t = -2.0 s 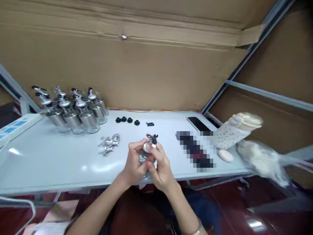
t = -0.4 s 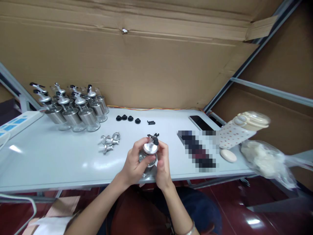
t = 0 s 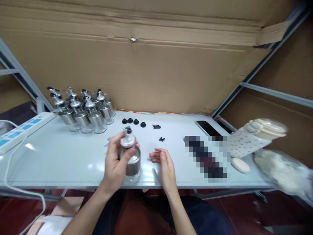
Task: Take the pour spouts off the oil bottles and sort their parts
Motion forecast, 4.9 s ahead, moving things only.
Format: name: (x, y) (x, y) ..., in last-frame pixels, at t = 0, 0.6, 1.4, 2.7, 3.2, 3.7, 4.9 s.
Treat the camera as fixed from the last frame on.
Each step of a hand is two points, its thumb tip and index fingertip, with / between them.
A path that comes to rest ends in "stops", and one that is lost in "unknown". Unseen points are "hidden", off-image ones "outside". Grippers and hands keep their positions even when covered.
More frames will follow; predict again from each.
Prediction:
steel-sleeved glass oil bottle with spout: (131, 161) (42, 129) (52, 117) (57, 118) stops
left hand: (132, 148)/(127, 135) (41, 114)/(10, 117) (57, 109)/(41, 104) (138, 157)/(142, 155) (142, 162)/(143, 150) (144, 166)/(144, 153) (143, 164)/(144, 158)
right hand: (162, 150)/(154, 150) (156, 153)/(152, 152) (152, 154)/(149, 155) (147, 158)/(146, 153) (148, 159)/(147, 157) (146, 161)/(144, 162) (152, 152)/(162, 139)

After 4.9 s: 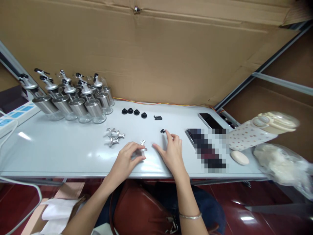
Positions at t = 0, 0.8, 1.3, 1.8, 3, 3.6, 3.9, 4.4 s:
silver pour spout: (143, 148) (143, 149) (145, 149) (146, 149) (149, 150) stops
small black spout tip: (164, 132) (162, 138) (160, 143) (158, 141) (154, 145) stops
left hand: (144, 155)/(145, 150) (144, 156)/(146, 151) (144, 156)/(147, 151) (144, 157)/(148, 152) (145, 158)/(150, 153) stops
right hand: (154, 143)/(164, 130) (169, 141)/(163, 138) (162, 143)/(157, 144) (158, 143)/(155, 139) (153, 147)/(155, 144) (153, 148)/(156, 146) (154, 148)/(157, 147) (153, 148)/(157, 150)

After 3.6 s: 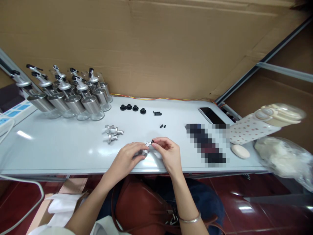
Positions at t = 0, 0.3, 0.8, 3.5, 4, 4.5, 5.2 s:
right hand: (152, 144)/(154, 142) (153, 144)/(155, 143) (152, 144)/(156, 146) (148, 147)/(147, 144) (148, 147)/(147, 144) (148, 148)/(146, 144) (150, 146)/(152, 137)

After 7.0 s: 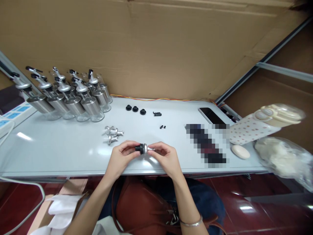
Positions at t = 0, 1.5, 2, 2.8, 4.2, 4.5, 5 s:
black round stopper: (140, 149) (144, 149) (145, 151) (145, 155) (144, 156) (145, 156) (144, 151)
left hand: (141, 153)/(139, 146) (143, 153)/(142, 145) (142, 152)/(143, 148) (144, 157)/(145, 151) (142, 157)/(137, 149) (141, 156)/(141, 149) (116, 126)/(116, 124)
right hand: (147, 152)/(147, 148) (146, 152)/(144, 146) (145, 153)/(144, 148) (147, 160)/(145, 152) (146, 161)/(145, 153) (142, 158)/(143, 153) (144, 152)/(142, 148)

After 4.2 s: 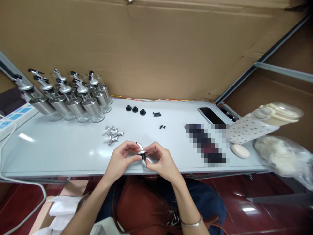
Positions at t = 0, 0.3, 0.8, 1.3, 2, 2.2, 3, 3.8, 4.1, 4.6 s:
silver pour spout: (142, 151) (144, 150) (143, 146) (146, 127) (141, 127) (139, 125) (140, 124) (138, 124) stops
black round stopper: (143, 156) (145, 155) (144, 151) (147, 132) (140, 131) (138, 129) (138, 129) (137, 128) stops
black spout lever: (157, 114) (157, 114) (157, 114) (157, 114) (157, 113) (153, 107) (143, 120) (141, 119) (140, 118) (140, 116)
left hand: (142, 157)/(137, 149) (141, 155)/(140, 149) (116, 126)/(116, 124) (148, 122)/(146, 120) (143, 120)/(140, 120) (142, 120)/(138, 117) (143, 121)/(140, 119) (142, 120)/(137, 118) (140, 119)/(137, 117) (139, 117)/(137, 116)
right hand: (146, 161)/(145, 153) (142, 158)/(142, 152) (143, 152)/(142, 148) (152, 124)/(151, 122) (161, 111)/(159, 114) (156, 108)/(154, 112) (144, 122)/(148, 126) (142, 119)/(145, 126) (142, 120)/(137, 120) (140, 117)/(135, 116)

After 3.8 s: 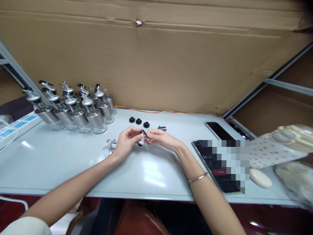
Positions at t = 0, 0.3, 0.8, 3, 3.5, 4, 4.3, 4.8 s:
silver pour spout: (142, 140) (140, 139) (141, 137) (151, 123) (152, 123) (156, 120) stops
black round stopper: (140, 144) (139, 143) (139, 142) (151, 128) (152, 128) (156, 124) stops
black spout lever: (145, 134) (144, 134) (144, 131) (152, 116) (153, 116) (158, 113) stops
open steel-sleeved glass oil bottle: hidden hidden hidden (107, 102) (103, 82) (99, 62) (92, 111) (102, 123)
left hand: (146, 135)/(141, 133) (144, 134)/(140, 132) (143, 132)/(141, 131) (125, 73)/(119, 83) unknown
right hand: (146, 134)/(149, 141) (146, 135)/(141, 135) (144, 133)/(139, 130) (152, 121)/(147, 124) (153, 120)/(149, 123) (157, 117)/(153, 119) stops

